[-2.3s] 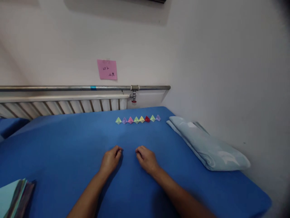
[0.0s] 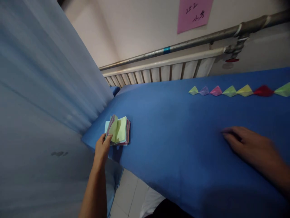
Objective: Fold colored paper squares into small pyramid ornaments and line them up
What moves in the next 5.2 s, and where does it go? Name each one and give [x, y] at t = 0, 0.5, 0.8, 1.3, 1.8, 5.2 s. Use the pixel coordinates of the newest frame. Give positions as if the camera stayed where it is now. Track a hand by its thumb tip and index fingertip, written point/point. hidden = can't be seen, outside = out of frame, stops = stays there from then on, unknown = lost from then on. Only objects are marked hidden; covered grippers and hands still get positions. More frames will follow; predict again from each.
stack of colored paper squares: [118, 130] [117, 131] [117, 130] [116, 130] [116, 130] [105, 131]
left hand: [112, 133]/[113, 135] [106, 134]/[108, 137] [122, 140]/[114, 132] [118, 137]/[118, 135] [112, 133]/[114, 133] [87, 131]/[92, 134]
right hand: [225, 134]/[222, 134] [223, 135]/[221, 134] [223, 135]/[222, 135] [225, 135]/[220, 133] [224, 136]/[221, 134] [122, 127]/[122, 129]

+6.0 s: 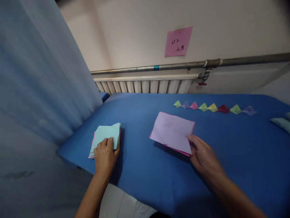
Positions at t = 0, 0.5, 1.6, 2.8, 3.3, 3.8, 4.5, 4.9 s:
stack of colored paper squares: [106, 137] [99, 141] [102, 140] hidden [105, 138] stops
lavender paper square: [173, 131] [178, 140] [179, 142] [182, 141] [185, 135] [170, 132] [136, 138] [136, 138]
magenta paper square: [181, 151] [187, 162] [188, 164] [194, 163] [198, 153] [193, 138] [188, 132] [199, 133]
left hand: [116, 145]/[111, 138] [121, 130]/[113, 120] [80, 146]/[82, 149] unknown
right hand: [184, 134]/[185, 137] [191, 143]/[195, 146] [190, 148]/[192, 149] [202, 145]/[202, 148] [204, 137]/[205, 139] [196, 131]/[194, 136] [204, 131]/[201, 134] unknown

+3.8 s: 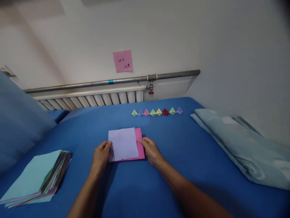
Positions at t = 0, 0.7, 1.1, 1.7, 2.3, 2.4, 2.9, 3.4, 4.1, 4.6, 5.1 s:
lavender paper square: [123, 144] [89, 161] stops
magenta paper square: [138, 145] [132, 142] [141, 140] [135, 143] [134, 140] [134, 140] [134, 138] [135, 142] [138, 194] [139, 180] [139, 181]
left hand: [112, 141]/[112, 145] [108, 144]/[108, 142] [131, 137]/[132, 134] [128, 139]/[127, 141] [126, 138]/[125, 139] [126, 138]/[124, 139] [125, 136]/[125, 135] [126, 152]/[129, 143] [124, 205]/[128, 192] [127, 185]/[125, 184] [128, 182]/[122, 188]

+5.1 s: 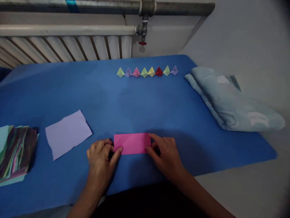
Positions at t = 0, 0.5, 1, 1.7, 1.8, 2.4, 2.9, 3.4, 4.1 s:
magenta paper square: [132, 144] [132, 143] [131, 144] [132, 153] [132, 152] [131, 148] [132, 148] [130, 146] [135, 154]
left hand: [120, 147]/[114, 152] [129, 161]/[143, 153] [123, 165]/[131, 153] [137, 166]/[139, 162] [136, 165]/[138, 161] [134, 161]/[135, 160] [133, 158]/[133, 158] [133, 162]/[138, 156] [132, 166]/[135, 161]
right hand: [149, 144]/[147, 135] [148, 146]/[146, 146] [144, 136]/[140, 126] [149, 151]/[143, 150] [154, 149]/[147, 148] [154, 150]/[151, 151] [151, 147]/[152, 149] [150, 149]/[149, 148] [154, 160]/[154, 163]

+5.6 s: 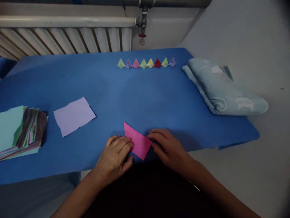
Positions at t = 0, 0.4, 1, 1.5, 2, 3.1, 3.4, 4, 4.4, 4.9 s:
magenta paper square: [137, 142] [136, 141] [135, 138] [134, 136] [134, 137] [133, 138] [132, 135] [131, 145] [134, 150] [137, 141]
left hand: [131, 154]/[135, 145] [133, 156]/[136, 145] [131, 148]/[134, 145] [131, 145]/[132, 145] [130, 143]/[129, 145] [126, 145]/[127, 136] [130, 142]/[125, 131] [123, 145]/[124, 150] [124, 149]/[125, 154] [128, 138]/[130, 136]
right hand: [153, 145]/[144, 140] [147, 156]/[141, 149] [151, 145]/[147, 144] [150, 140]/[150, 143] [149, 139]/[151, 142] [142, 139]/[138, 137] [141, 140]/[137, 135] [146, 140]/[142, 137] [136, 137]/[132, 133] [136, 137]/[138, 139]

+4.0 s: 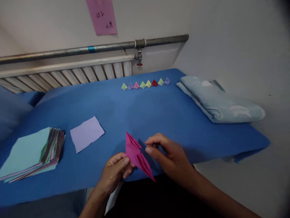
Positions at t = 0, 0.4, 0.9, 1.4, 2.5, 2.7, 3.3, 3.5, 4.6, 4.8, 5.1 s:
magenta paper square: [137, 156] [139, 160] [142, 152] [138, 147] [137, 144] [137, 144] [135, 150] [134, 154] [136, 145] stops
left hand: [130, 156]/[131, 162] [131, 160]/[132, 166] [134, 150]/[136, 149] [137, 147]/[132, 136] [130, 143]/[134, 138] [130, 146]/[133, 141] [132, 143]/[129, 137] [134, 143]/[134, 147] [129, 145]/[137, 143] [128, 147]/[136, 144] [127, 150]/[135, 144]
right hand: [148, 148]/[145, 146] [140, 147]/[137, 143] [141, 148]/[142, 150] [140, 144]/[138, 145] [144, 141]/[136, 138] [144, 141]/[137, 140] [138, 143]/[138, 146] [136, 148]/[141, 154] [139, 140]/[136, 142] [143, 138]/[142, 141] [142, 149]/[137, 146]

